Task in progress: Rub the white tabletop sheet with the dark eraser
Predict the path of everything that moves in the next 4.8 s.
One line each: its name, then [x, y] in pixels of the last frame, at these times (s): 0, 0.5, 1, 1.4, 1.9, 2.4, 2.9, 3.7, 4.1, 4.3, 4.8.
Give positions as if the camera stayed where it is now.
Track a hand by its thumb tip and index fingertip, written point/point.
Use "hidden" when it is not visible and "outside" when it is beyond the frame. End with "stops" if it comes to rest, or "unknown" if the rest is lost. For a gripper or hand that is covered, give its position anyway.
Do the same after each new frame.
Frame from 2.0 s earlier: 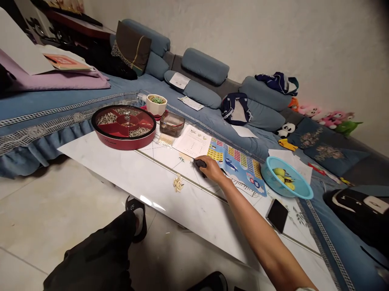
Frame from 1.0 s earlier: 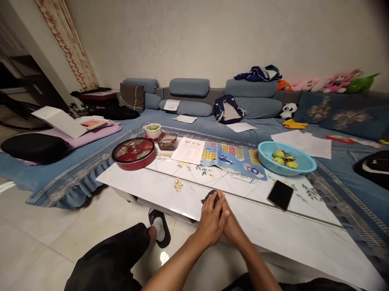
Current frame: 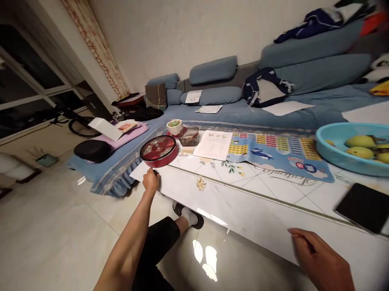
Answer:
dark gray eraser: [155, 173] [208, 194] [212, 189] [195, 175] [204, 170] [225, 172] [215, 184] [229, 181] [245, 204] [234, 209] [255, 224]
small pile of seed shells: [201, 184] [201, 184] [215, 183] [261, 205] stops
left hand: [160, 175]/[158, 169] [206, 198]/[208, 193] [211, 192]/[212, 187] [198, 179]/[198, 175] [207, 174]/[208, 170] [227, 177]/[230, 173] [218, 186]/[218, 182] [231, 187]/[232, 184] [242, 207]/[248, 204] [237, 213]/[245, 209] [251, 221]/[257, 214]

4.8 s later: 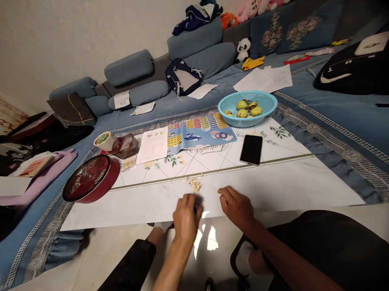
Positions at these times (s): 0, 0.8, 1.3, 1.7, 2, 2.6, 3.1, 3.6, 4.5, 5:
dark gray eraser: [198, 205] [199, 180] [214, 175] [220, 182] [200, 155] [190, 165] [195, 167] [181, 166] [199, 173] [190, 179]
small pile of seed shells: [195, 184] [190, 174] [162, 191] stops
left hand: [195, 203]/[197, 194] [202, 184]/[202, 178] [215, 174]/[213, 170] [174, 194]/[175, 181] [131, 194]/[128, 187] [133, 194]/[131, 189] stops
right hand: [227, 194]/[219, 194] [227, 194]/[219, 195] [236, 186]/[233, 176] [216, 184]/[216, 173] [202, 163]/[197, 150] [197, 168]/[188, 162] [194, 174]/[189, 166] [181, 173]/[176, 166] [201, 180]/[195, 170] [198, 186]/[189, 175]

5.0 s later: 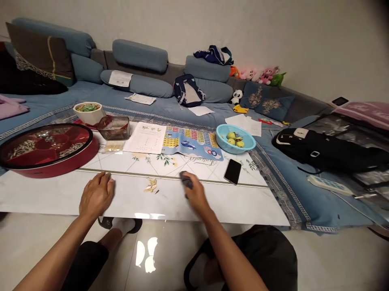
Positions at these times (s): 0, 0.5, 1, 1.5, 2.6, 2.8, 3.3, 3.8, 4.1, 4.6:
dark gray eraser: [186, 180] [182, 174] [192, 165] [210, 183] [180, 192] [186, 187] [137, 199] [138, 185] [174, 191] [167, 179]
small pile of seed shells: [152, 186] [152, 186] [152, 186] [152, 186] [152, 186] [152, 186] [152, 186] [152, 186] [164, 181] [184, 189]
left hand: [113, 180]/[112, 173] [113, 180]/[111, 174] [112, 180]/[111, 174] [114, 180]/[111, 174] [185, 203]/[179, 189] [201, 198]/[196, 188] [135, 208]/[139, 197] [143, 190]/[143, 182] [170, 193]/[173, 184] [166, 181]/[169, 175]
right hand: [191, 189]/[186, 177] [186, 180]/[181, 168] [189, 174]/[183, 162] [212, 194]/[205, 179] [184, 209]/[186, 187] [209, 204]/[205, 195] [211, 201]/[207, 198] stops

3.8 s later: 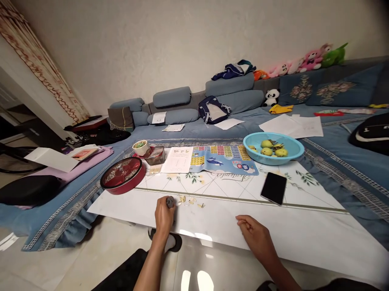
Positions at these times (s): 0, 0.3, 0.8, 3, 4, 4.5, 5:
dark gray eraser: [170, 202] [201, 209] [194, 197] [124, 204] [210, 197] [187, 203] [213, 224]
small pile of seed shells: [188, 201] [190, 199] [210, 207] stops
left hand: [174, 206]/[174, 200] [196, 211]/[199, 202] [193, 199]/[195, 193] [123, 206]/[125, 198] [206, 197]/[216, 194] [192, 207]/[194, 199] [206, 226]/[216, 215]

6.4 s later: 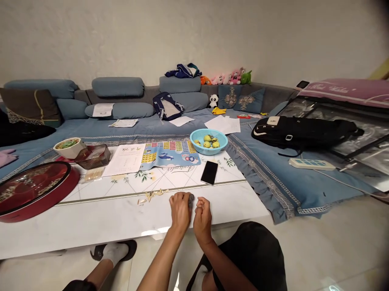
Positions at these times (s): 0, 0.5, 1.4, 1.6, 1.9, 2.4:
dark gray eraser: [191, 200] [195, 194] [168, 182] [169, 188] [151, 186] [150, 185]
left hand: [185, 202]/[190, 195] [190, 198]/[196, 189] [84, 205]/[82, 201] [89, 204]/[88, 200] stops
right hand: [201, 206]/[197, 200] [204, 209]/[200, 202] [171, 187]/[166, 180] [171, 192]/[164, 187] [156, 187]/[151, 185] [155, 185]/[150, 183]

